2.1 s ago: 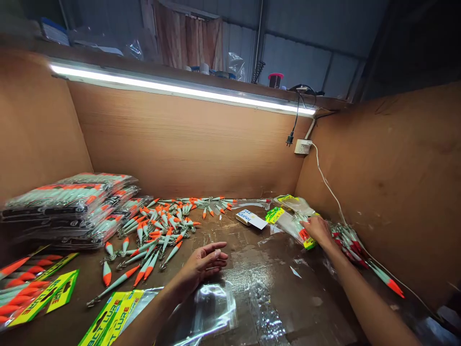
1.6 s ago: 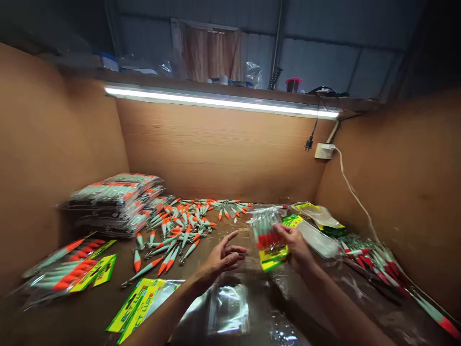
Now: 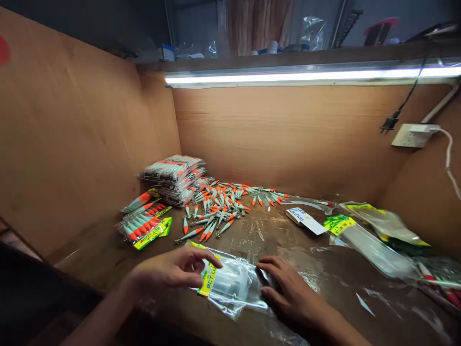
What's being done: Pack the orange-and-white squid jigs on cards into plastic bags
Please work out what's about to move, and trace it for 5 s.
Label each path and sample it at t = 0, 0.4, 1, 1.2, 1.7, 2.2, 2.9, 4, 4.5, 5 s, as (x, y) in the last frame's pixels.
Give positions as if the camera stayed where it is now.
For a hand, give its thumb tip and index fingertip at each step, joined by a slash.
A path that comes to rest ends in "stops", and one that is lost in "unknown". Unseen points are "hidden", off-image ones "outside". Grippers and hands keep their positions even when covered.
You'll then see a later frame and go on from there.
folded white card with blue writing: (305, 220) (305, 220) (271, 232) (264, 244) (260, 252) (258, 252) (245, 227) (253, 244) (255, 240) hidden
orange-and-white squid jig: hidden hidden hidden hidden hidden (229, 190) (253, 228) hidden hidden hidden
left hand: (203, 283)/(215, 268) (177, 229)/(170, 209) (253, 255)/(263, 218) (254, 261)/(262, 227) (257, 279)/(259, 234) (256, 278)/(258, 234) (248, 245)/(243, 220) (252, 267)/(246, 235) (244, 240)/(246, 230) (250, 262)/(245, 239)
right hand: (266, 289)/(258, 268) (305, 236)/(305, 232) (289, 230)/(280, 229) (272, 226)/(271, 232) (230, 192)/(234, 197) (225, 193)/(232, 195) (253, 228)/(254, 229) (233, 204)/(234, 206) unknown

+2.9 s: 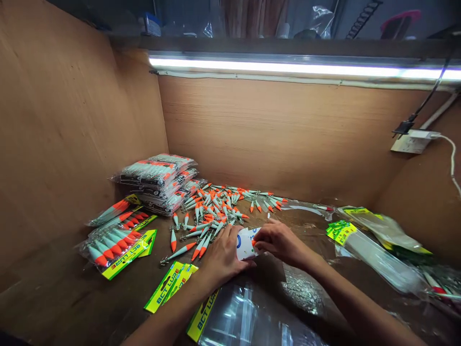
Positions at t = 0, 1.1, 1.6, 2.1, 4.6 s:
folded white card with blue writing: (249, 243) (264, 264) (264, 257) hidden hidden
left hand: (252, 264)/(245, 233) (258, 294)/(249, 251) (246, 258)/(248, 244) (255, 286)/(246, 255) unknown
right hand: (258, 244)/(258, 244) (231, 213)/(232, 214) unknown

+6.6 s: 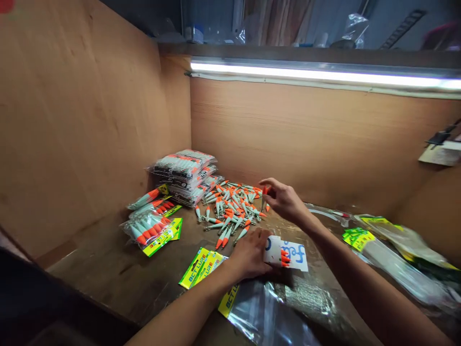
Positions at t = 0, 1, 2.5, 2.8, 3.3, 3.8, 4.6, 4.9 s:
folded white card with blue writing: (285, 253) (283, 246) (284, 252) (283, 249) (287, 256) (286, 256) (306, 246) (329, 236)
orange-and-white squid jig: (264, 197) (280, 237) (285, 245) (283, 245) (290, 254) (287, 251) hidden hidden
orange-and-white squid jig: hidden (286, 203) (295, 242) (293, 239) (289, 248) (286, 244) hidden hidden
left hand: (279, 275)/(273, 237) (280, 268)/(272, 232) (277, 268)/(279, 231) (277, 267)/(277, 230) (285, 274)/(284, 239) (281, 271)/(284, 243) (297, 263)/(297, 230) (290, 298)/(286, 263)
right hand: (264, 195)/(261, 185) (283, 209)/(284, 216) (307, 246)/(304, 246) (307, 242)/(305, 241) (290, 247)/(287, 246) (292, 240)/(285, 234) (299, 257)/(285, 250) (332, 244)/(323, 239)

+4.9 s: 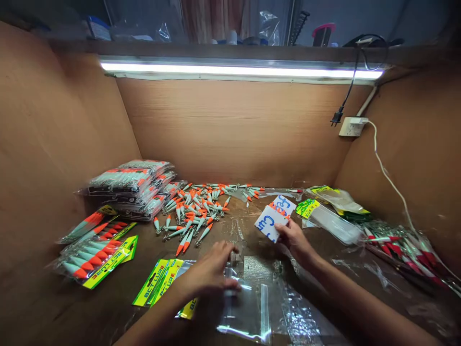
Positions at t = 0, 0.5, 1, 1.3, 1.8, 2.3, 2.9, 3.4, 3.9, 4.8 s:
folded white card with blue writing: (274, 217) (280, 244) (278, 241) (275, 237) (267, 240) (268, 247) stops
clear bag with yellow header: (227, 306) (228, 252) (239, 251) (230, 249) (230, 256) (230, 262) (224, 252) (228, 250) (229, 249) (232, 241)
orange-and-white squid jig: hidden hidden hidden hidden (267, 241) (268, 247) (266, 249) (265, 250) (264, 249) hidden
orange-and-white squid jig: hidden hidden hidden hidden (266, 236) (266, 242) (265, 244) (264, 246) (264, 244) hidden
orange-and-white squid jig: hidden hidden hidden hidden (267, 230) (267, 236) (266, 239) (264, 241) (264, 240) hidden
left hand: (242, 283)/(241, 252) (239, 230)/(238, 236) (244, 229)/(243, 240) (236, 227)/(235, 237) (239, 238)/(236, 246) (239, 245)/(244, 236) (259, 260)/(252, 244) (254, 260)/(262, 239) (251, 249)/(254, 233) (256, 249)/(264, 242)
right hand: (274, 224)/(274, 221) (285, 233)/(286, 218) (276, 230)/(277, 219) (279, 252)/(281, 222) (288, 253)/(272, 221) (289, 259)/(271, 224) (280, 267)/(267, 228) (283, 263)/(270, 227) (282, 265)/(268, 229) (273, 267)/(262, 236)

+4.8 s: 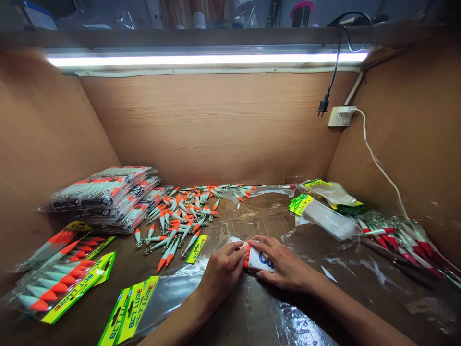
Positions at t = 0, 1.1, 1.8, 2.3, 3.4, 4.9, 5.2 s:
folded white card with blue writing: (256, 257) (255, 249) (261, 247) (271, 235) (210, 226) (284, 211) (284, 211)
clear bag with yellow header: (218, 251) (227, 245) (229, 240) (240, 241) (223, 261) (240, 270) (243, 258)
left hand: (244, 257)/(253, 249) (238, 266)/(239, 246) (257, 274)/(260, 229) (273, 258)/(271, 233) (212, 238)/(226, 213) (221, 232)/(237, 219) (253, 255)/(251, 251)
right hand: (264, 275)/(251, 242) (264, 268)/(257, 240) (262, 264)/(258, 230) (272, 239)/(287, 204) (271, 234)/(272, 212) (244, 257)/(246, 259) (250, 246)/(254, 251)

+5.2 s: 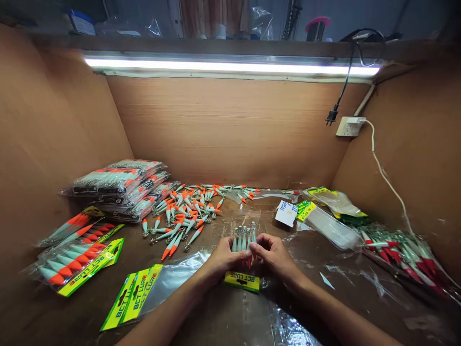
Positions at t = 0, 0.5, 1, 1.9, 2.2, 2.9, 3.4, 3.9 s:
clear bag with yellow header: (243, 255) (241, 259) (242, 262) (240, 267) (240, 268) (242, 266) (244, 268) (245, 269)
left hand: (253, 253)/(251, 249) (257, 255)/(250, 256) (257, 257)/(251, 259) (256, 258)/(248, 256) (257, 258)/(250, 254) (258, 258)/(249, 251) (262, 266)/(254, 257) (261, 266)/(254, 262)
right hand: (251, 244)/(253, 250) (265, 238)/(259, 222) (263, 242)/(259, 233) (269, 242)/(263, 242) (268, 244)/(263, 239) (267, 242)/(263, 237) (268, 243)/(264, 239) (269, 237)/(268, 237)

